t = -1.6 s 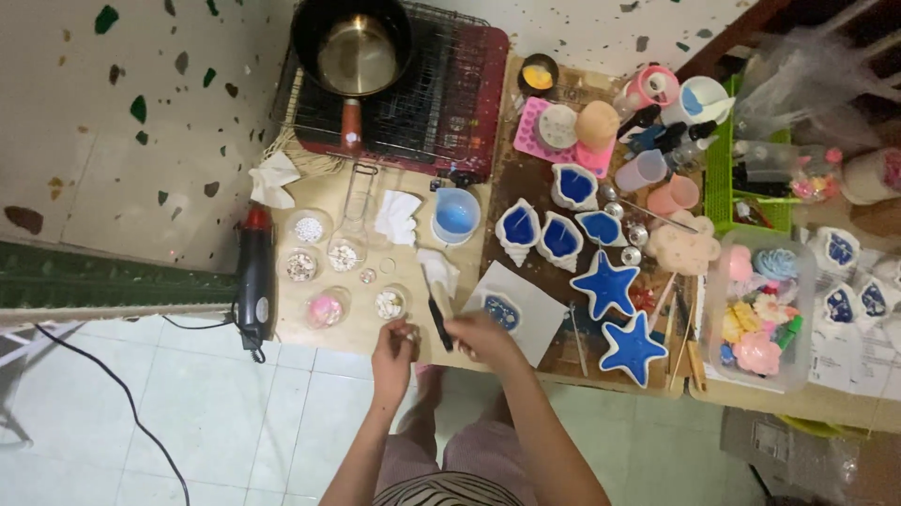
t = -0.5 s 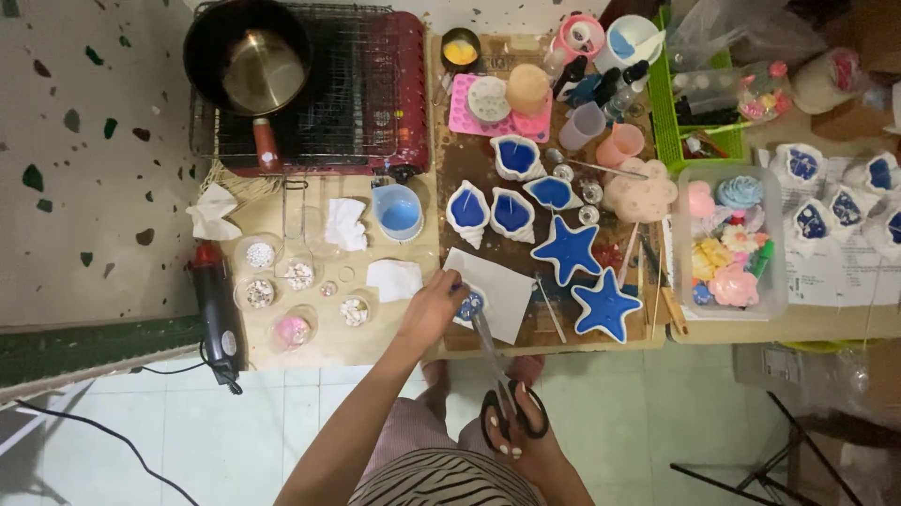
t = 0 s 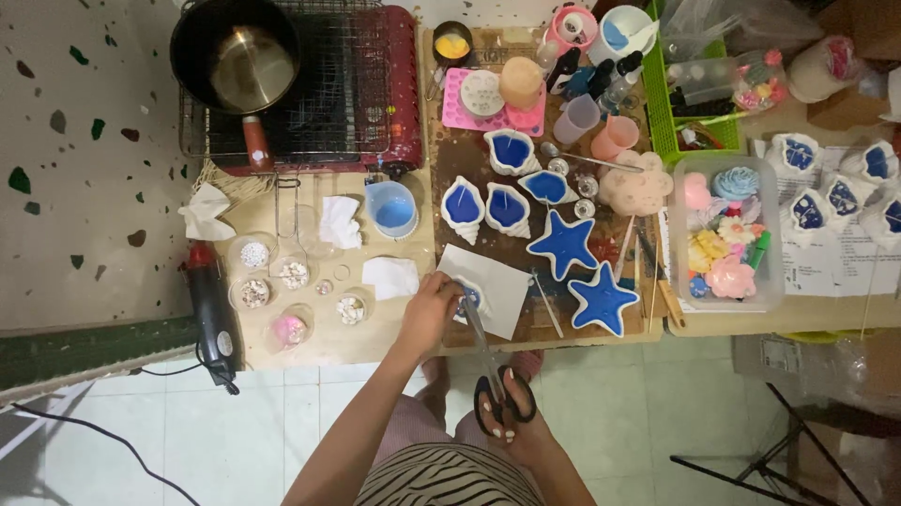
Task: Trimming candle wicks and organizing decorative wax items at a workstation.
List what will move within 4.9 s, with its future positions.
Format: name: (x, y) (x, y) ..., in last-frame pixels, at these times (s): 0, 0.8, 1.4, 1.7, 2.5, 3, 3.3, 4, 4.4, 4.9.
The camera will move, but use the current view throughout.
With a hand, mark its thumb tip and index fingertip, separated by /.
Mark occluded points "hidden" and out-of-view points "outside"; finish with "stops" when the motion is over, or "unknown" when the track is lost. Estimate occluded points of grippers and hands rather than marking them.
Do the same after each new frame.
black-handled scissors: (491, 368) (484, 369) (482, 370) (482, 373) (491, 375) (496, 375) (497, 381) (495, 374) (536, 346) (526, 305)
left hand: (456, 303)/(461, 294) (455, 303)/(455, 297) (454, 305)/(453, 299) (453, 305)/(451, 298) (455, 305)/(453, 299) (457, 307)/(455, 301) (457, 309)/(456, 302) (459, 308)/(457, 300) (423, 303)/(422, 297) (473, 333)/(470, 318)
right hand: (512, 370)/(488, 409) (493, 375)/(487, 408) (491, 378)/(479, 407) (488, 379)/(484, 409) (495, 387)/(498, 404) (498, 389)/(501, 403) (501, 399)/(505, 411) (499, 391)/(497, 395) (536, 377)/(552, 373) (503, 333)/(503, 317)

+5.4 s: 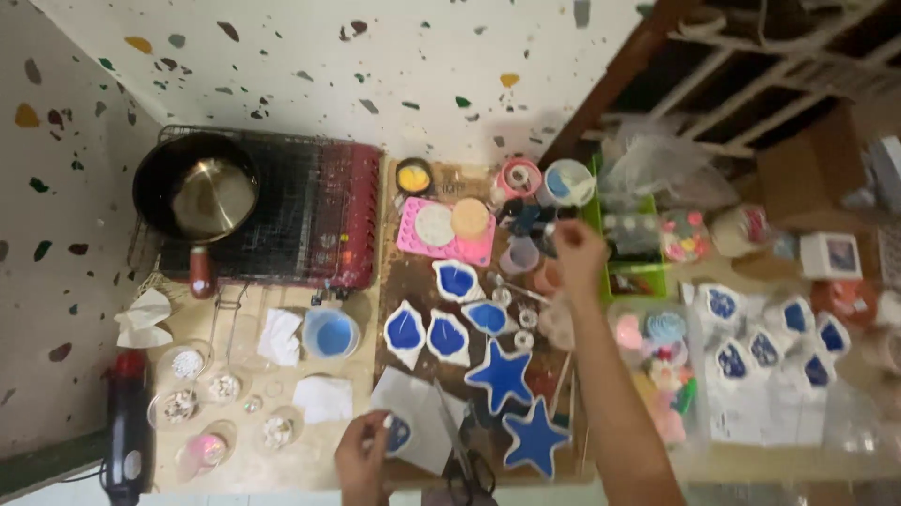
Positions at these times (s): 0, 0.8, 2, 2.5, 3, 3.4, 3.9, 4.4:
black-handled scissors: (459, 450) (459, 450) (436, 475) (391, 498) stops
black and red heat gun: (128, 429) (128, 429) (128, 429) (130, 433) (136, 439) outside outside outside
blue shell candle with decorations: (396, 433) (399, 421) (388, 442) (368, 449) stops
left hand: (385, 429)/(383, 417) (393, 436)/(389, 417) (382, 435)/(378, 421) (148, 498)/outside outside outside outside outside
right hand: (554, 236)/(558, 233) (629, 330)/(634, 332) (467, 495)/(473, 477) outside (441, 499)/(449, 486) outside outside outside

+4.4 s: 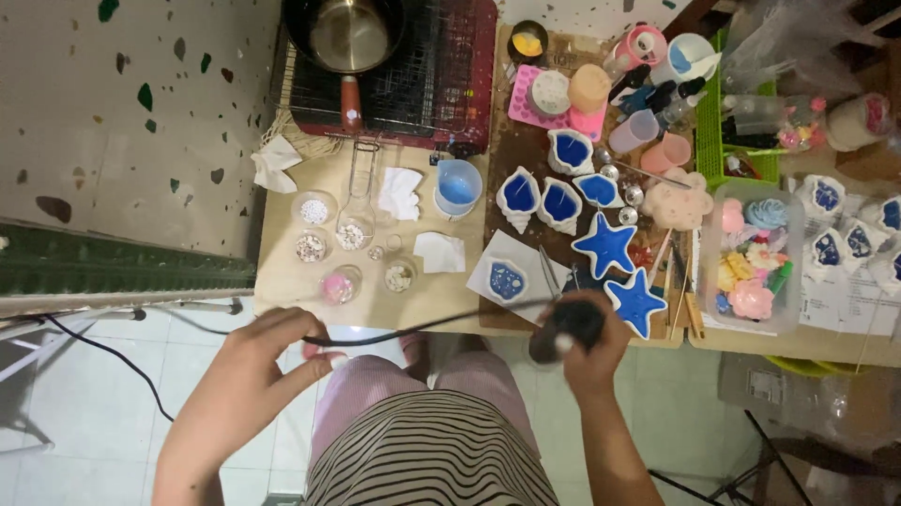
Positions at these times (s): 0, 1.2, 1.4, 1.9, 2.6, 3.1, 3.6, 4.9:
black and red heat gun: (569, 329) (555, 269) (552, 271) (549, 270) (567, 321) (540, 355) (522, 369) (524, 362)
left hand: (338, 354)/(323, 334) (335, 338)/(362, 306) (335, 337)/(362, 305) (331, 336)/(360, 305) (342, 374)/(369, 342) (439, 433)/(473, 354) (507, 345)/(521, 360) (509, 341)/(518, 338)
right hand: (551, 331)/(561, 302) (569, 260)/(600, 249) (564, 264)/(597, 252) (558, 269)/(591, 255) (572, 336)/(615, 323) (537, 396)/(585, 372) (510, 413)/(538, 380) (516, 399)/(537, 378)

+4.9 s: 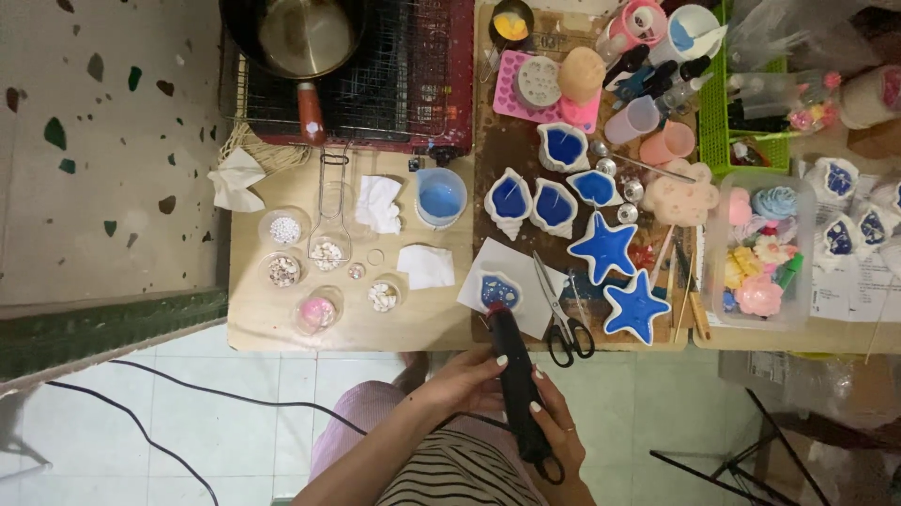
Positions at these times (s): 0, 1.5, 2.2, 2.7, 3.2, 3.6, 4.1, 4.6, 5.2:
black and red heat gun: (518, 382) (518, 388) (517, 385) (516, 381) (243, 358) (248, 318) (247, 298) (252, 295) (231, 298)
left hand: (501, 357)/(512, 349) (501, 363)/(514, 361) (502, 362)/(516, 360) (491, 365)/(504, 359) (258, 369)/(201, 341) (264, 339)/(209, 319) (267, 319)/(213, 297) (275, 320)/(219, 292) (265, 330)/(230, 305)
right hand: (510, 425)/(531, 405) (504, 437)/(538, 420) (504, 440)/(537, 425) (510, 440)/(524, 411) (364, 309)/(363, 298) (322, 260)/(321, 250) (324, 256)/(327, 254) (330, 262)/(334, 261) (431, 294)/(435, 287)

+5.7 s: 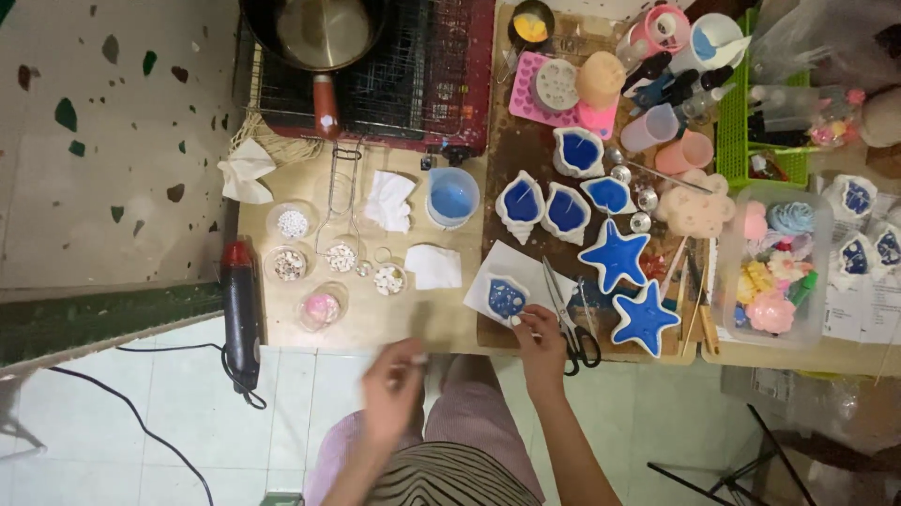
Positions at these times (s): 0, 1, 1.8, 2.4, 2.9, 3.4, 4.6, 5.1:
blue shell candle with decorations: (505, 298) (505, 298) (505, 298) (514, 299) (533, 315) (634, 322) (821, 382) (900, 414)
left hand: (413, 366)/(415, 342) (451, 348)/(456, 338) (406, 374)/(411, 367) (398, 371)/(404, 368) (503, 313)/(513, 291) (611, 332)/(618, 294) (859, 457)/(794, 348) outside/(892, 356)
right hand: (516, 324)/(516, 321) (510, 324)/(513, 316) (507, 317)/(508, 310) (506, 323)/(535, 288) (531, 351)/(578, 318) (651, 405)/(702, 412) (881, 427)/outside unknown

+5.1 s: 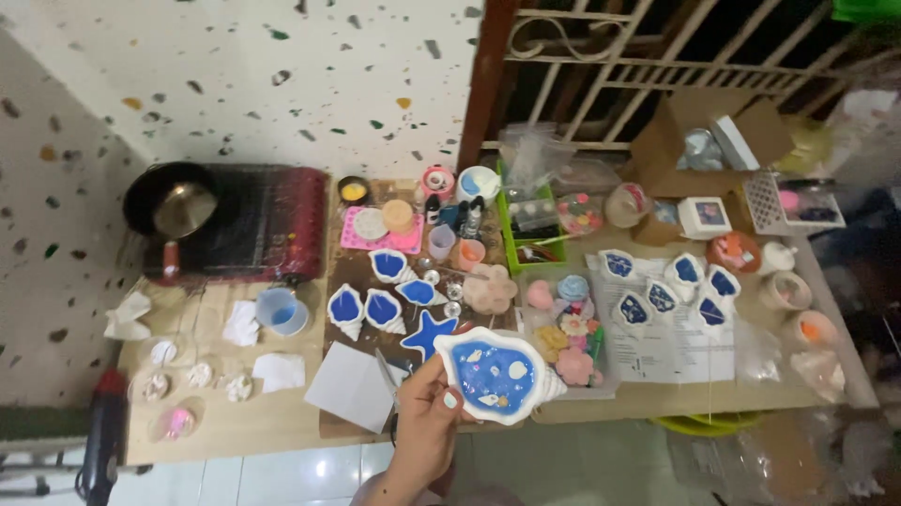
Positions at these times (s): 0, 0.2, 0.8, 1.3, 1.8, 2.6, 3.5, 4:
blue shell candle with decorations: (494, 375) (526, 373) (643, 417) (701, 348) stops
left hand: (452, 389)/(470, 334) (489, 380)/(504, 343) (626, 406)/(626, 384) (587, 365)/(570, 347) (549, 389)/(541, 384) (642, 360)/(636, 356) (658, 353)/(653, 348) (651, 346)/(646, 342)

